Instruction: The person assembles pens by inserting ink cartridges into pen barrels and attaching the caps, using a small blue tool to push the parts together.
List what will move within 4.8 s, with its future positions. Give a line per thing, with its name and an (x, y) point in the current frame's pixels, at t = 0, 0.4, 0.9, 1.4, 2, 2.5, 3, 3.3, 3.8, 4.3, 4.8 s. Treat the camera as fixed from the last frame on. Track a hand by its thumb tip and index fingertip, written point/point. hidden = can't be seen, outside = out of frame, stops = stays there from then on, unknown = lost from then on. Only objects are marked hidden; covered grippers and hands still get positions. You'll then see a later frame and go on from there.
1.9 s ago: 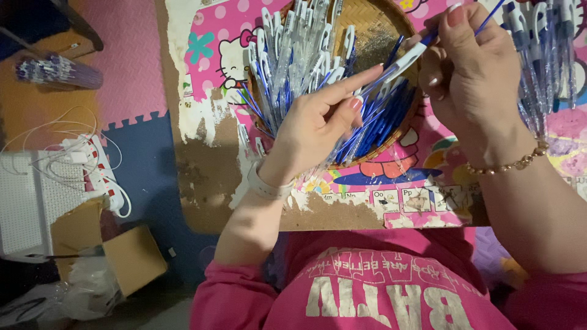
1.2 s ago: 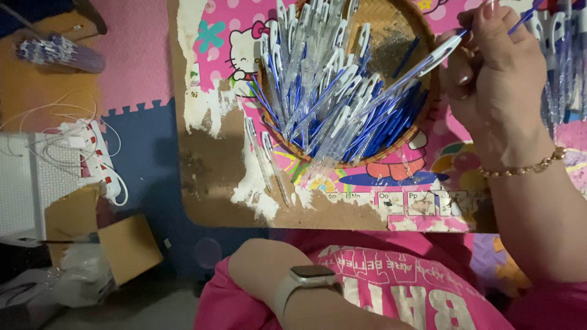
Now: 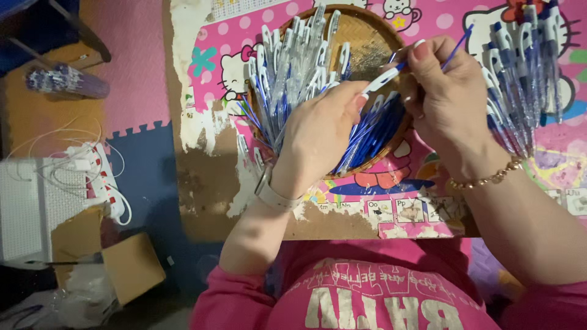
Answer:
thin blue stick tool: (457, 48) (448, 48) (449, 51) (466, 39) (424, 65) (429, 59) (433, 59) (446, 47) (442, 45) (427, 59) (419, 90)
clear pen barrel with white clip: (364, 94) (355, 94) (349, 94) (334, 90) (334, 89) (343, 84) (325, 77) (287, 60) (256, 76) hidden hidden
blue ink cartridge: hidden hidden hidden hidden hidden (349, 84) (345, 80) (374, 58) (380, 57) (370, 76) (370, 119)
left hand: (355, 101)/(367, 90) (356, 102)/(359, 81) (346, 98)/(355, 82) (335, 94)/(340, 70) (336, 93)/(338, 85) (332, 92)/(315, 66) (314, 81)/(284, 54) (269, 65)/(245, 55) (265, 65)/(254, 67) (352, 87)/(347, 64) (339, 74)/(339, 57)
right hand: (418, 46)/(417, 63) (409, 47)/(415, 63) (404, 51)/(398, 55) (416, 40)/(421, 48) (386, 79)/(391, 67) (381, 76)/(374, 68) (383, 87)/(372, 77) (395, 63)/(397, 73) (395, 63)/(397, 65) (388, 76)/(385, 71) (391, 112)/(381, 98)

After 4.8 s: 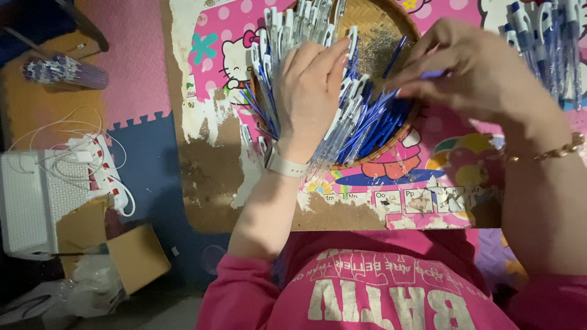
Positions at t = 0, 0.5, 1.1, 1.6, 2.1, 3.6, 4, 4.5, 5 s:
thin blue stick tool: (431, 74) hidden hidden (539, 23) (472, 61) (430, 116) (435, 107) (440, 95) (462, 30)
clear pen barrel with white clip: hidden hidden hidden (431, 87) (386, 91) (377, 88) (375, 87) (374, 90) (384, 103)
blue pen plunger cap: hidden hidden hidden hidden (393, 30) (356, 37) (352, 41) (343, 42) (405, 58)
left hand: (346, 58)/(346, 40) (330, 57)/(333, 33) (307, 52)/(316, 34) (403, 118)/(413, 79) (387, 106)/(385, 74) (383, 99)/(369, 68) (384, 100)/(363, 80) (381, 100)/(370, 71) (382, 114)/(390, 77)
right hand: (401, 98)/(390, 84) (539, 9)/(552, 22) (498, 32)/(508, 41) (462, 23)/(467, 42) (503, 23)/(413, 44) (401, 89)/(401, 115) (398, 92)/(392, 90) (385, 84)/(389, 84) (421, 44)/(417, 67)

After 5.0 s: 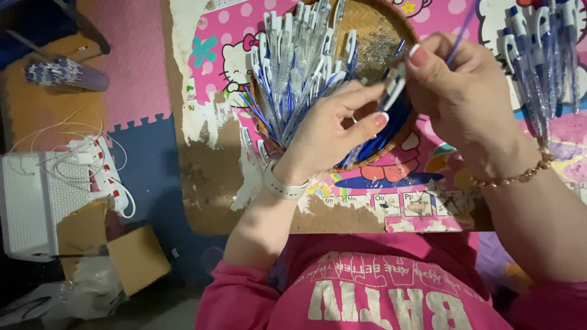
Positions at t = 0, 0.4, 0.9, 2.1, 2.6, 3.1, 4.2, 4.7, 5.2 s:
thin blue stick tool: (460, 35) (489, 19) (475, 24) (499, 20) hidden hidden (406, 71) (532, 5) (519, 20)
clear pen barrel with white clip: (383, 106) (377, 108) (347, 77) (352, 90) (282, 63) hidden hidden hidden hidden
blue pen plunger cap: (405, 62) (427, 45) (416, 52) hidden hidden hidden hidden hidden hidden
blue ink cartridge: hidden hidden (357, 59) (414, 45) (418, 32) (414, 39) (374, 110) hidden hidden
left hand: (382, 117)/(389, 81) (379, 114)/(392, 75) (347, 86)/(353, 50) (352, 93)/(367, 73) (281, 64)/(286, 39) (314, 61)/(308, 47) (341, 69)/(346, 47) (354, 79)/(360, 59) (359, 82)/(368, 66)
right hand: (421, 49)/(416, 71) (451, 17)/(433, 32) (419, 37)/(429, 24) (455, 8)/(450, 37) outside/(474, 16) outside/(452, 50) (382, 82)/(388, 83) (505, 38)/(520, 41) (495, 33)/(499, 26)

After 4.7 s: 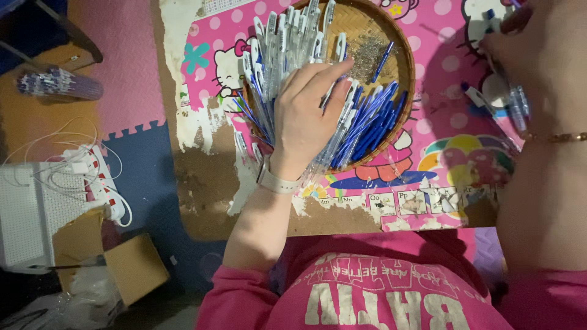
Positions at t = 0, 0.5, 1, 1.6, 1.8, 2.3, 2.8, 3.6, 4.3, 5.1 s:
thin blue stick tool: (515, 4) (503, 18) (481, 44) (492, 39) (456, 53) (440, 60) (428, 98) (417, 118) (419, 105) (446, 29)
clear pen barrel with white clip: hidden (470, 44) (382, 92) (358, 84) (362, 85) (365, 86) (365, 87) (365, 88) (361, 90) (366, 106)
blue pen plunger cap: hidden (453, 30) (414, 47) (356, 16) (364, 18) (367, 21) (359, 26) (352, 37) (341, 36) (395, 62)
left hand: (344, 81)/(349, 61) (349, 84)/(357, 68) (377, 111)/(381, 91) (361, 100)/(361, 63) (365, 105)/(361, 67) (365, 105)/(364, 69) (367, 107)/(360, 71) (370, 105)/(366, 55) (370, 106)/(366, 51) (362, 121)/(375, 83)
right hand: (492, 36)/(506, 39) (481, 31)/(484, 25) (403, 59)/(415, 42) (464, 24)/(425, 54) (414, 60)/(413, 43) (383, 66)/(398, 61) (380, 77)/(382, 84) (378, 85)/(370, 99) (370, 88)/(380, 88) (401, 51)/(398, 64)

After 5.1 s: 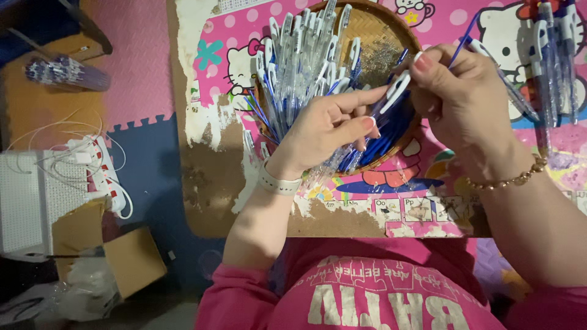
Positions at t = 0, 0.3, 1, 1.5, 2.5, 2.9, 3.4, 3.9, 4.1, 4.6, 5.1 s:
thin blue stick tool: (462, 40) (492, 22) (414, 69) (413, 94) hidden hidden hidden (327, 181) (373, 131) (472, 23) (525, 50)
clear pen barrel with white clip: (377, 112) (371, 115) (345, 84) (358, 91) (454, 23) (436, 34) (444, 42) (330, 142) (328, 137) hidden hidden
blue pen plunger cap: (409, 70) (431, 50) (381, 109) hidden hidden hidden hidden hidden hidden hidden hidden
blue ink cartridge: hidden hidden (345, 91) (362, 97) (356, 52) (359, 46) (302, 75) (325, 96) (325, 96) (325, 96) hidden
clear pen barrel with white clip: (506, 82) (506, 82) (506, 82) (506, 82) (506, 82) (506, 82) (506, 82) (506, 82) (506, 82) (484, 43) (426, 87)
left hand: (372, 126)/(387, 89) (367, 120)/(383, 92) (347, 85)/(326, 36) (343, 79)/(334, 42) (314, 67)/(320, 56) (321, 71)/(323, 60) (292, 65)/(289, 54) (313, 73)/(309, 54) (315, 73)/(314, 56) (275, 53)/(275, 45) (389, 112)/(392, 78)
right hand: (416, 59)/(412, 72) (456, 21)/(434, 36) (388, 101)/(405, 94) (376, 122)/(371, 95) (514, 23)/(495, 21) (480, 15)/(485, 20) (469, 38)/(461, 57) (336, 159)/(306, 153) (374, 110)/(355, 110) (482, 41)/(489, 24) (456, 52)/(467, 24)

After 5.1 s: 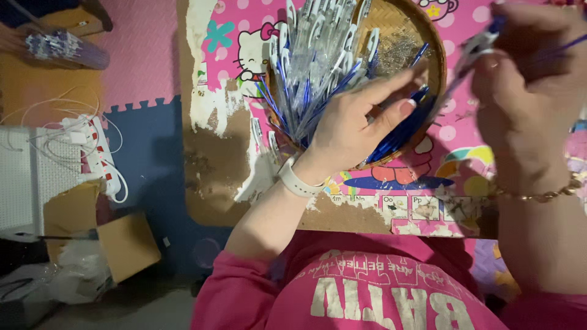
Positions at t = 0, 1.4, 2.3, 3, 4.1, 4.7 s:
thin blue stick tool: (558, 49) (465, 105) (439, 134) (451, 130) (509, 27) (486, 35)
clear pen barrel with white clip: (454, 81) (398, 82) (403, 81) (401, 90) (399, 96) (388, 90)
blue pen plunger cap: (496, 25) (380, 23) (377, 33) (370, 38) (447, 51) (437, 86)
left hand: (407, 106)/(414, 71) (398, 100)/(389, 68) (400, 101)/(387, 78) (399, 105)/(387, 85) (389, 108)/(411, 70) (384, 95)/(392, 75)
right hand: (483, 47)/(498, 18) (422, 79)/(422, 75) (416, 95)/(415, 95) (412, 100)/(411, 102) (478, 28)/(457, 30) (441, 49)/(428, 38)

